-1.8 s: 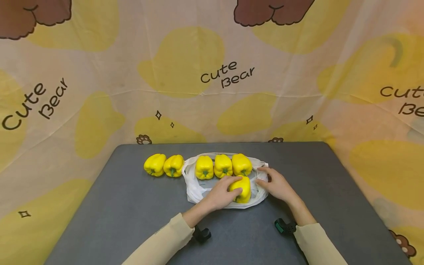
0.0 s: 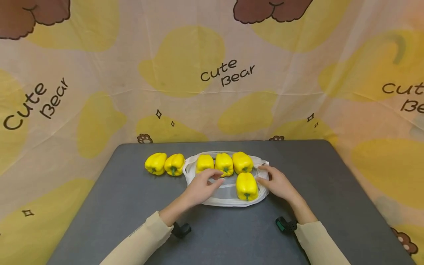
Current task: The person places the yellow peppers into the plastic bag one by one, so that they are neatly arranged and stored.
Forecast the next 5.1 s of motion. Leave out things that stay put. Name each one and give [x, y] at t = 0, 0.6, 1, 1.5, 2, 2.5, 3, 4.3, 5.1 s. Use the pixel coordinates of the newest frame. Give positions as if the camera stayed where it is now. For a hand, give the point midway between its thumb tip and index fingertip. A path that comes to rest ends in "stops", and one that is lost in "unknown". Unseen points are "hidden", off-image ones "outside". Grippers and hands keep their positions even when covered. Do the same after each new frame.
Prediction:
yellow bell pepper: [156, 163] [156, 163] [156, 163] [156, 163] [156, 163] [156, 163] [156, 165] [152, 159] [165, 153]
left hand: [222, 178] [197, 168] [181, 159] [162, 151] [151, 150] [146, 155] [150, 160] [147, 155] [162, 151]

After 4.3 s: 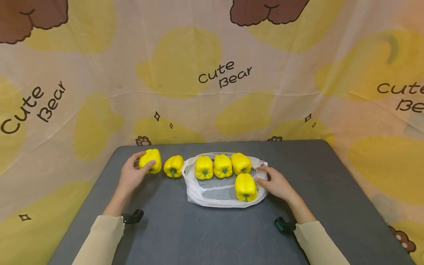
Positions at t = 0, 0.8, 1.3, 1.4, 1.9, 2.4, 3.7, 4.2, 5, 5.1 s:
yellow bell pepper: [150, 161] [163, 155] [178, 158] [182, 159] [194, 165] [207, 175] [222, 189] [225, 188] stops
left hand: [146, 157] [160, 153] [176, 155] [179, 156] [193, 162] [207, 172] [221, 184] [222, 184] [213, 180] [211, 179]

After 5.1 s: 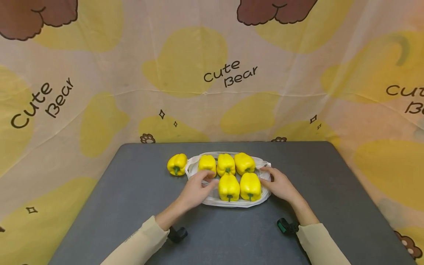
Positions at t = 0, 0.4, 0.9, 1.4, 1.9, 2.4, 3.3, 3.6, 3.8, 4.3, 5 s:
left hand: [214, 178] [205, 173] [191, 165] [181, 159] [173, 155] [169, 156] [176, 159] [176, 160] [175, 160] [171, 160] [176, 156]

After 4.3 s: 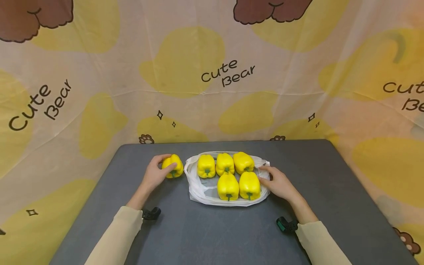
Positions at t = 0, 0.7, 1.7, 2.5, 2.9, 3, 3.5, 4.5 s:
yellow bell pepper: [173, 166] [175, 161] [191, 164] [203, 177] [206, 184] [206, 185] [206, 186] hidden
left hand: [170, 160] [174, 156] [192, 160] [203, 173] [206, 179] stops

